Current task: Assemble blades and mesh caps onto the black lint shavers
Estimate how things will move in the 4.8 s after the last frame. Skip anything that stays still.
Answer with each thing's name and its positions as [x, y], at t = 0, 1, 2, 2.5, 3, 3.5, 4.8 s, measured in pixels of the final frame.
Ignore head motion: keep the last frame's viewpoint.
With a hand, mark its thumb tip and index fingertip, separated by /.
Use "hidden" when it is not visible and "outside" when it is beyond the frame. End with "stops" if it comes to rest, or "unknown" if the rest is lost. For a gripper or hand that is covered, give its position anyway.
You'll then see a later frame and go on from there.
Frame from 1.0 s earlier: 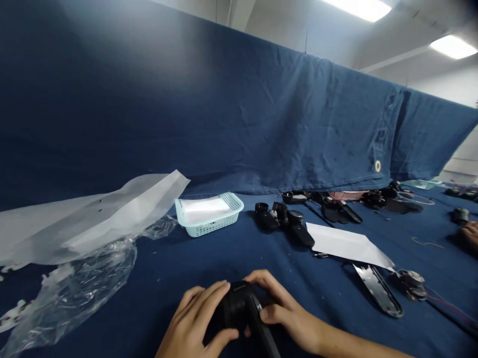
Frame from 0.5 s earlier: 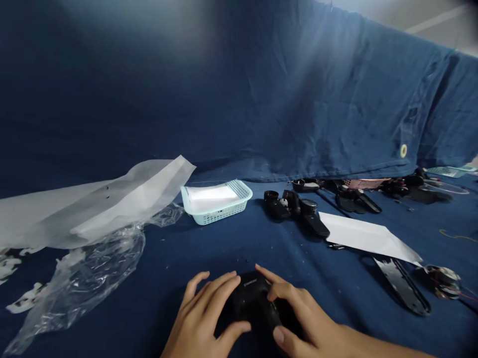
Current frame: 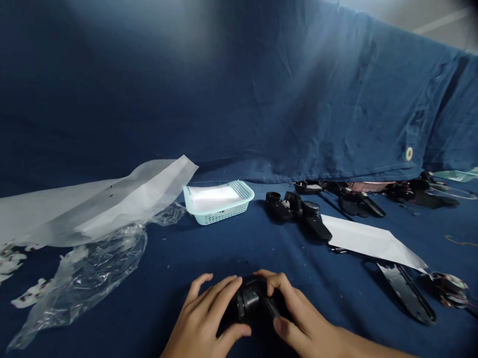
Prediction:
black lint shaver: [260, 302] [259, 299] [258, 296] [266, 298] [264, 308] [268, 308] [263, 304]
left hand: [239, 315]/[242, 282] [240, 314]/[239, 280] [235, 310]/[237, 279] [231, 307]/[240, 286] [235, 318]/[239, 294] [237, 321]/[245, 301] [237, 314]/[238, 282]
right hand: [276, 321]/[266, 298] [277, 322]/[266, 296] [273, 318]/[268, 294] [283, 329]/[258, 268] [281, 329]/[257, 275] [280, 311]/[262, 279] [280, 322]/[251, 270]

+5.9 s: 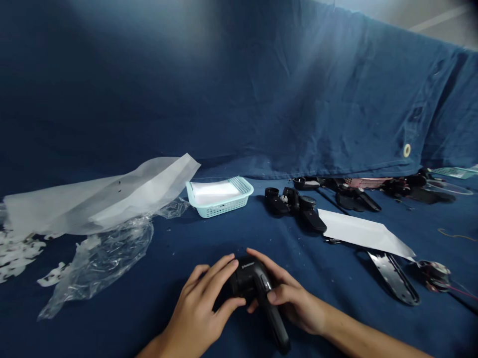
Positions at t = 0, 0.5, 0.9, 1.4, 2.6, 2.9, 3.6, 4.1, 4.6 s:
black lint shaver: [259, 284] [256, 276] [256, 292] [256, 290] [256, 292] [262, 274] [261, 277] stops
left hand: [235, 292]/[237, 264] [234, 284]/[233, 255] [234, 300]/[249, 277] [228, 296]/[245, 287] [231, 298]/[250, 294] [233, 296]/[237, 263] [233, 289]/[231, 258] stops
right hand: [273, 302]/[250, 253] [271, 294]/[251, 248] [258, 343]/[248, 257] [256, 333]/[247, 259] [258, 335]/[245, 259] [274, 294]/[254, 249] [272, 278]/[251, 249] [273, 279]/[254, 253] [275, 283]/[257, 255]

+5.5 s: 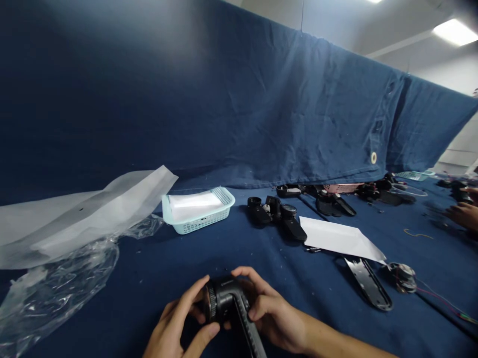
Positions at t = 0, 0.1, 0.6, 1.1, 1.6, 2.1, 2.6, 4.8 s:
black lint shaver: [236, 300] [236, 300] [237, 305] [239, 308] [241, 317] [240, 316] [241, 317] [235, 330]
left hand: [206, 318]/[205, 281] [206, 318]/[205, 281] [205, 323]/[207, 283] [205, 328]/[207, 286] [213, 339]/[211, 291] [212, 344]/[212, 296] [214, 339]/[214, 292] unknown
right hand: [256, 323]/[237, 276] [256, 324]/[237, 277] [257, 333]/[238, 280] [256, 332]/[238, 283] [258, 318]/[238, 285] [258, 321]/[233, 282] [259, 322]/[233, 284] [249, 349]/[228, 299]

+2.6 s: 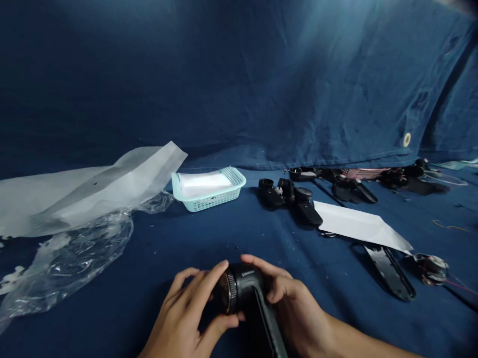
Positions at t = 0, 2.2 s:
black lint shaver: [252, 293] [245, 304]
right hand: [272, 300]/[244, 261] [260, 322]/[238, 275]

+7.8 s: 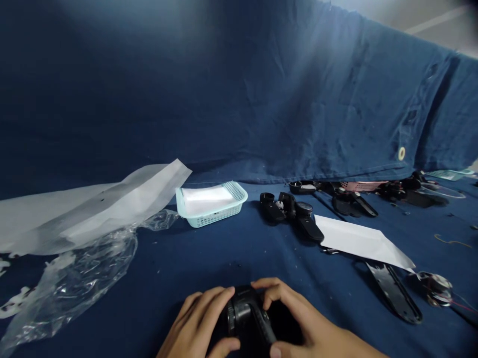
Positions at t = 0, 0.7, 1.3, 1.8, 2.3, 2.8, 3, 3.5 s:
black lint shaver: [252, 313] [252, 315] [254, 319] [260, 314] [257, 322] [252, 321] [251, 323] [254, 326]
left hand: [225, 334]/[234, 294] [227, 332]/[235, 293] [227, 331]/[235, 292] [230, 331]/[239, 295] [225, 343]/[236, 305] [221, 348]/[233, 309] [220, 350]/[236, 317] [222, 349]/[243, 324]
right hand: outside/[264, 314] outside/[264, 315] outside/[266, 323] [277, 318]/[258, 276] [274, 325]/[251, 291] [270, 321]/[250, 294] [270, 324]/[249, 297] [274, 326]/[247, 299]

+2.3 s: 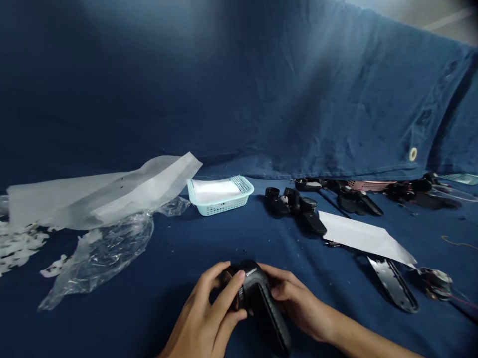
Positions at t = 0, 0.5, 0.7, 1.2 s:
left hand: [231, 307]/[241, 277] [228, 309]/[238, 279] [226, 311]/[240, 286] [228, 310]/[247, 291]

